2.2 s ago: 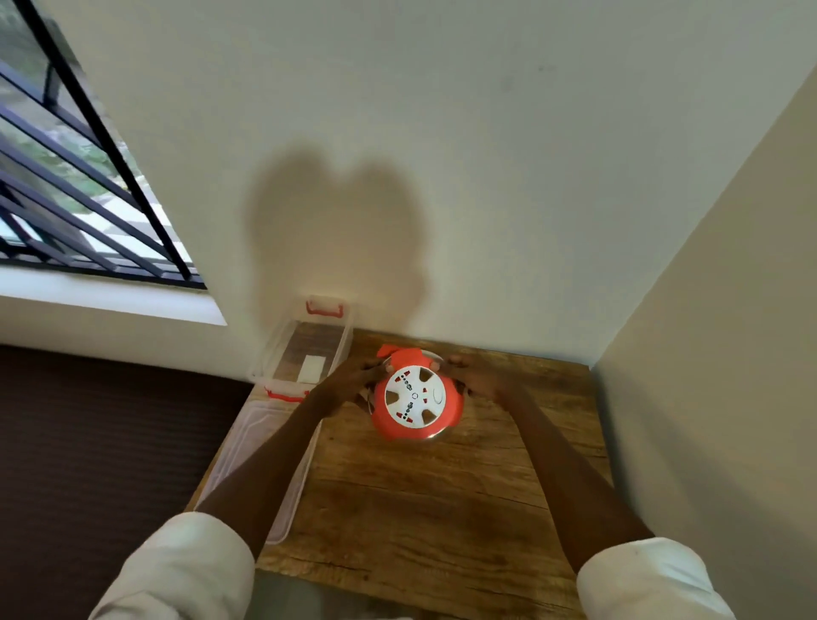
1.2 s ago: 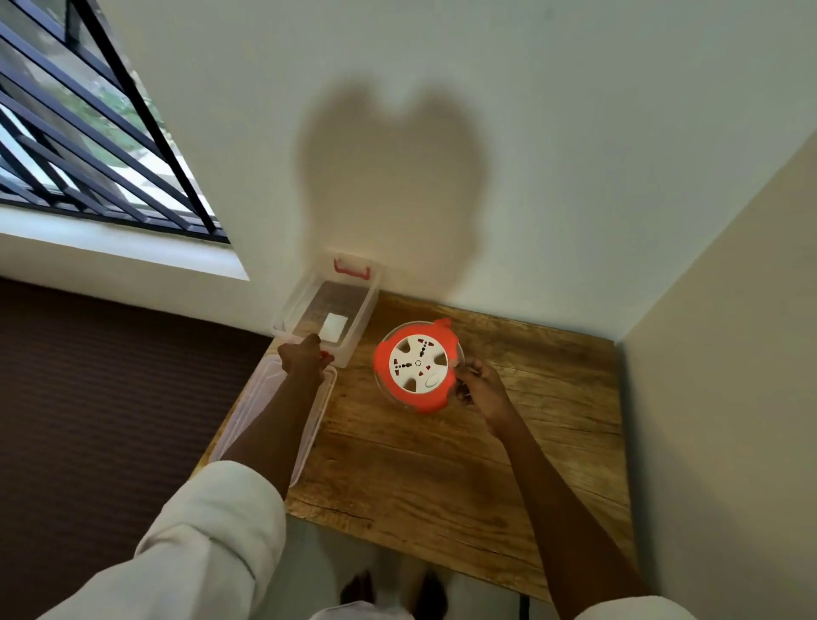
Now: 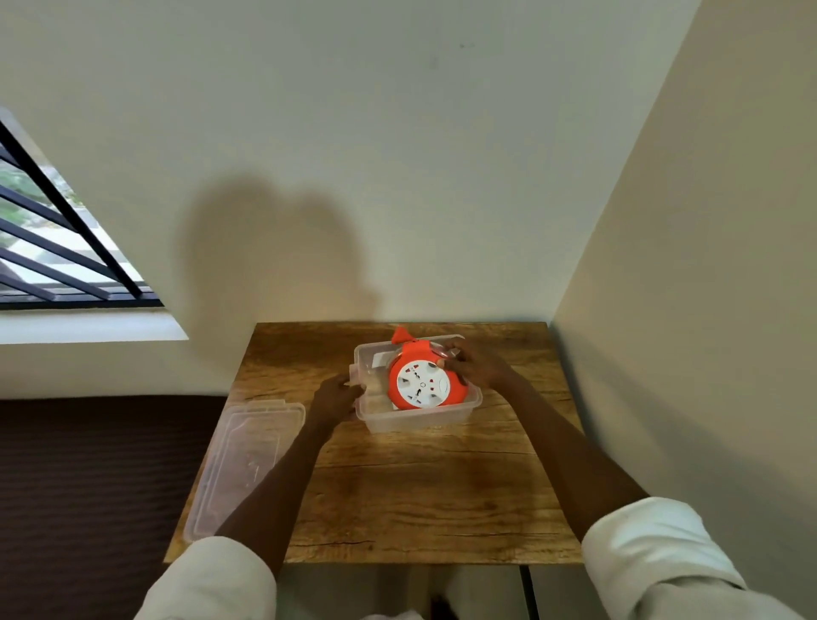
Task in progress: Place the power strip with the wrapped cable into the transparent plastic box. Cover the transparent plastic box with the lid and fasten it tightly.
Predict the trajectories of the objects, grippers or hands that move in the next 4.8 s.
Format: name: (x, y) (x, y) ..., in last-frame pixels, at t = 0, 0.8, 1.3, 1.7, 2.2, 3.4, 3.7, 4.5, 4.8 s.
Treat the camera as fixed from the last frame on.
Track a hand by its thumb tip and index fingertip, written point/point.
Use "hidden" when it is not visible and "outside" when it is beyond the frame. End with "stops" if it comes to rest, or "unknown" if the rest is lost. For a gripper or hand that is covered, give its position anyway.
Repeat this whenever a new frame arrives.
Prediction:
round red and white power strip reel: (424, 381) (417, 387) (416, 380) (411, 379) (393, 387) (393, 387) (393, 387) (412, 387) (414, 388)
transparent plastic lid: (246, 468) (246, 468) (246, 468) (246, 468) (246, 473) (338, 403) (333, 391) (295, 338) (301, 336)
left hand: (366, 388)/(360, 380) (368, 384)/(366, 387) (358, 387)/(352, 384) (280, 442)/(272, 436) (193, 504)/(192, 511) (285, 374)/(290, 366) (280, 385)/(259, 376) (295, 370)/(286, 364) (298, 367)/(289, 362)
right hand: (435, 362)/(437, 350) (432, 362)/(442, 357) (426, 391)/(432, 367) (412, 385)/(421, 372) (307, 453)/(306, 447) (401, 377)/(399, 375) (393, 358)/(387, 360) (386, 356)/(387, 344) (386, 357)/(385, 349)

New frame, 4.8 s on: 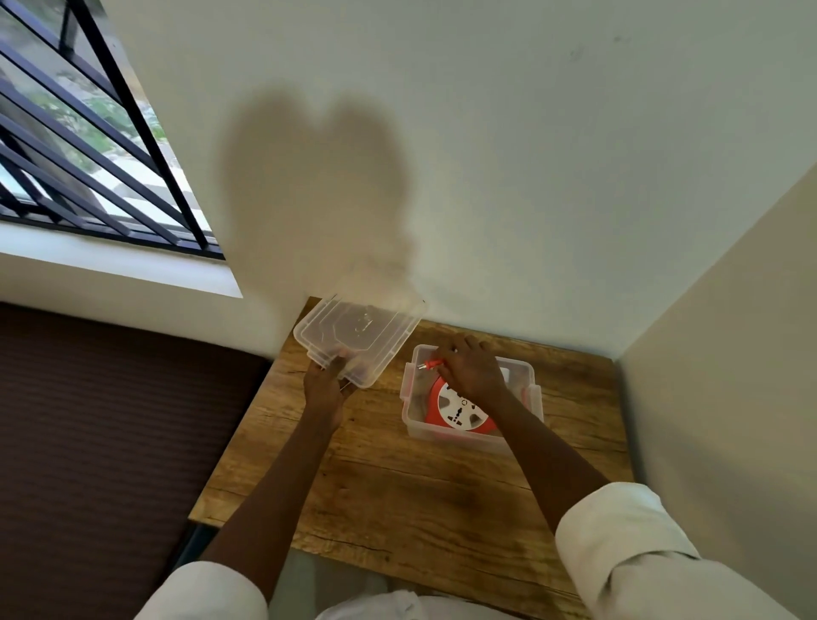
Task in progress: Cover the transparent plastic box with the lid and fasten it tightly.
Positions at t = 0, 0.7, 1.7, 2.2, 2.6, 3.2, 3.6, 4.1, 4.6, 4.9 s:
round red and white power strip reel: (462, 404) (467, 398) (467, 398) (467, 398) (468, 400) (440, 379) (437, 377) (447, 383) stops
transparent plastic box with red latches: (471, 399) (471, 399) (471, 405) (470, 405) (469, 406) (441, 385) (438, 382) (446, 388) stops
transparent plastic lid: (360, 327) (426, 314) (477, 387) (476, 392) (474, 394) (446, 378) (443, 375) (452, 377) stops
left hand: (350, 358)/(341, 349) (384, 339)/(385, 329) (412, 376)/(411, 386) (406, 385)/(419, 393) (405, 394)/(411, 392) (390, 362)/(383, 362) (386, 356)/(384, 354) (398, 366)/(398, 369) (403, 375)/(392, 355) (399, 373)/(390, 352)
right hand: (439, 364)/(438, 354) (529, 314)/(505, 321) (545, 388)/(536, 374) (546, 399)/(543, 380) (542, 404)/(534, 391) (507, 410)/(506, 400) (500, 416)/(498, 406) (521, 388)/(516, 382) (501, 385)/(521, 368) (503, 384)/(522, 366)

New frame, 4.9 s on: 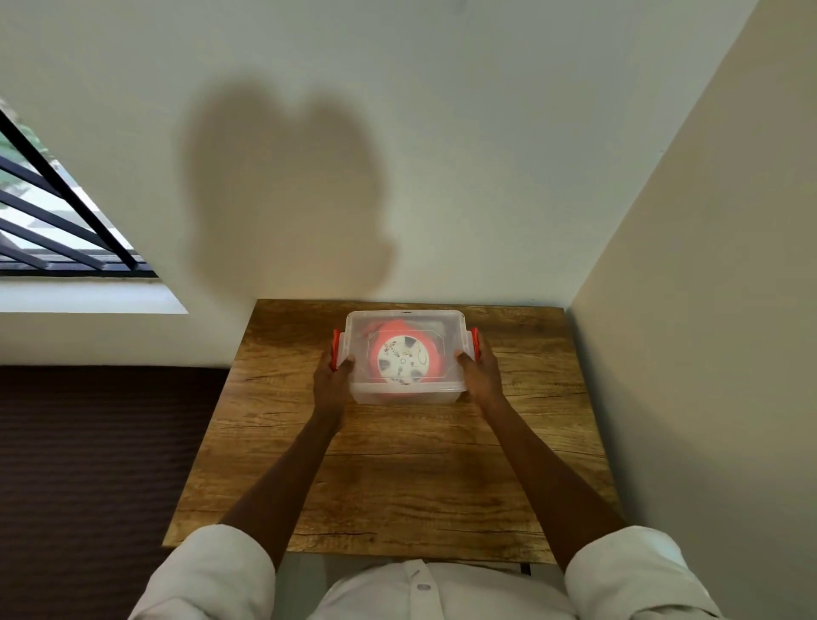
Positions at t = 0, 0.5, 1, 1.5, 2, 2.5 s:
round red and white power strip reel: (403, 358) (405, 358) (398, 350) (333, 336) (283, 310) (280, 305)
transparent plastic box with red latches: (405, 363) (406, 362) (399, 351) (336, 336) (287, 309) (283, 307)
transparent plastic lid: (405, 350) (406, 350) (398, 344) (334, 329) (287, 302) (283, 299)
left hand: (352, 359)/(341, 340) (361, 356)/(338, 332) (380, 384)/(356, 350) (314, 374)/(290, 347) (262, 341)/(246, 316) (261, 334)/(247, 311)
right hand: (458, 351)/(474, 330) (446, 349)/(474, 326) (416, 385)/(436, 338) (347, 368)/(371, 328) (291, 340)/(325, 305) (298, 337)/(322, 293)

